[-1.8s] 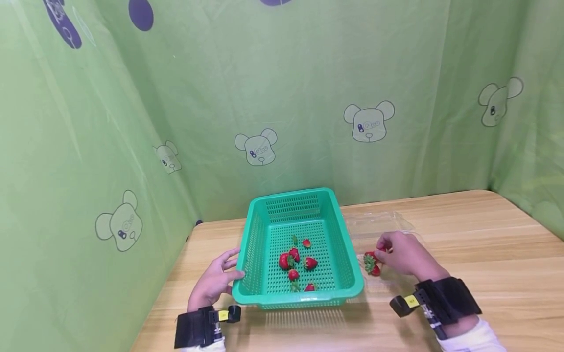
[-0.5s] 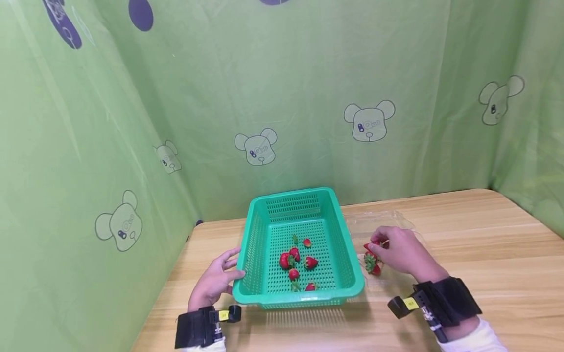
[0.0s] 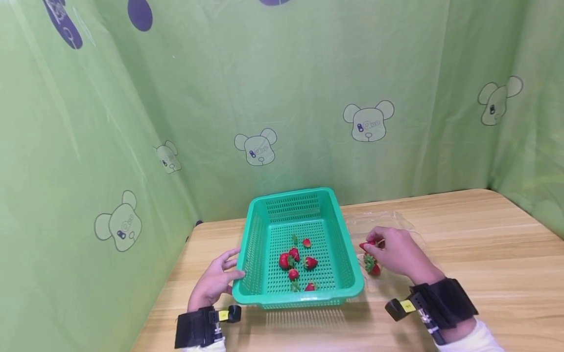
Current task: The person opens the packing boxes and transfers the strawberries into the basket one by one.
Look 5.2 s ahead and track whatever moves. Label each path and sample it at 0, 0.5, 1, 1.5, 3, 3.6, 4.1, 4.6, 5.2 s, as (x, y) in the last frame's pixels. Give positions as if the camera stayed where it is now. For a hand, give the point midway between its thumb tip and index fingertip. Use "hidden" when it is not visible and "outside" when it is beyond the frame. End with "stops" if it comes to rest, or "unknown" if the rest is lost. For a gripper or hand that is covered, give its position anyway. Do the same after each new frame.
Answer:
red strawberry: (367, 245) (363, 243) (356, 240) (349, 242) (325, 245) stops
leafy red strawberry: (373, 267) (373, 267) (373, 267) (373, 267) (373, 267) (371, 267) (371, 258) (371, 256) (371, 252)
right hand: (377, 244) (373, 242) (366, 240) (359, 242) (378, 253) (386, 271) (382, 264) (380, 259) (378, 255)

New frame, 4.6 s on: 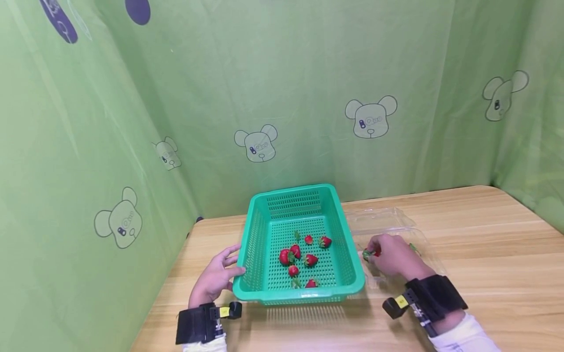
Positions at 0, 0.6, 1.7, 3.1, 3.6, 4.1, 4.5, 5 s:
leafy red strawberry: (372, 253) (372, 250) (372, 245) (362, 240) (349, 241) (310, 273) stops
right hand: (381, 256) (379, 252) (377, 246) (367, 242) (358, 243) (369, 233) (376, 235) (376, 248)

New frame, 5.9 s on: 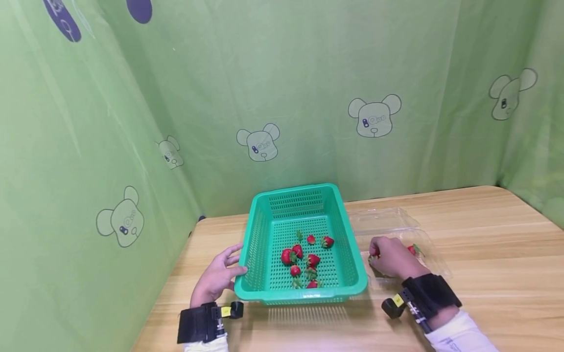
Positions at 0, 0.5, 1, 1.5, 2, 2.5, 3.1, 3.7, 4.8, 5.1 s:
red strawberry: (375, 254) (376, 253) (376, 250) (376, 249) (375, 246) (372, 244) (371, 242) (367, 242) (357, 241) (353, 244)
right hand: (385, 259) (384, 256) (384, 253) (383, 251) (381, 248) (379, 246) (378, 241) (374, 241) (366, 242) (362, 244)

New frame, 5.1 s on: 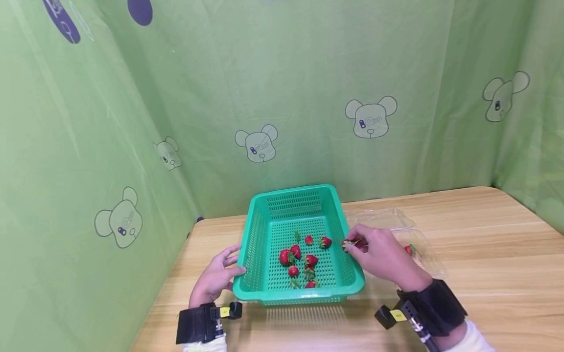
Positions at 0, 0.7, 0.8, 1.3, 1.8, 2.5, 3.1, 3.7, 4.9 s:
red strawberry: (351, 243) (305, 280) stops
red strawberry: hidden hidden hidden hidden (381, 262) (375, 261) (372, 248) (368, 242) (366, 238)
right hand: (359, 244) (374, 242) (378, 246) (393, 262) (393, 265) (385, 265) (381, 252) (377, 244) (373, 240)

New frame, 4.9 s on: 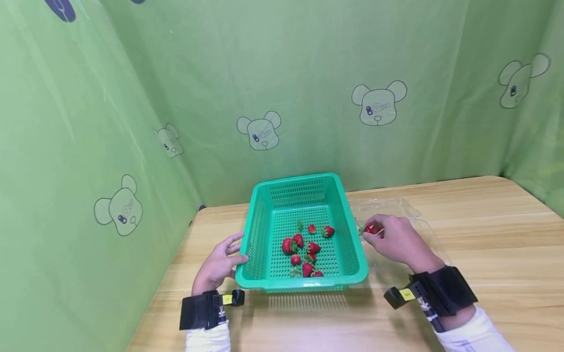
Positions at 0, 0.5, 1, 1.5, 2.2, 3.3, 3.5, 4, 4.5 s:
red strawberry: (369, 230) (368, 228) (366, 227) (365, 227) (363, 226) (353, 231) (349, 231) (323, 266) (323, 266)
right hand: (377, 231) (375, 230) (374, 229) (371, 227) (370, 228) (361, 232) (360, 234) (364, 230) (395, 226)

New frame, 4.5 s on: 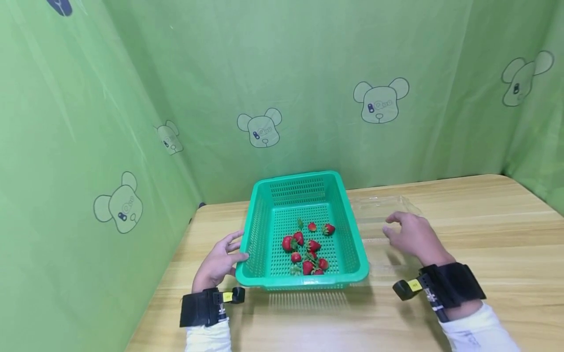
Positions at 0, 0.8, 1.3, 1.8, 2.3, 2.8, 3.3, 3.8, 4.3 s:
red strawberry: (406, 238) (394, 239) (393, 243) (391, 243) (390, 241) (389, 239) (388, 237) (386, 235) (384, 235)
right hand: (395, 225) (401, 239) (402, 250) (399, 249) (395, 246) (395, 243) (393, 241) (390, 239) (387, 236)

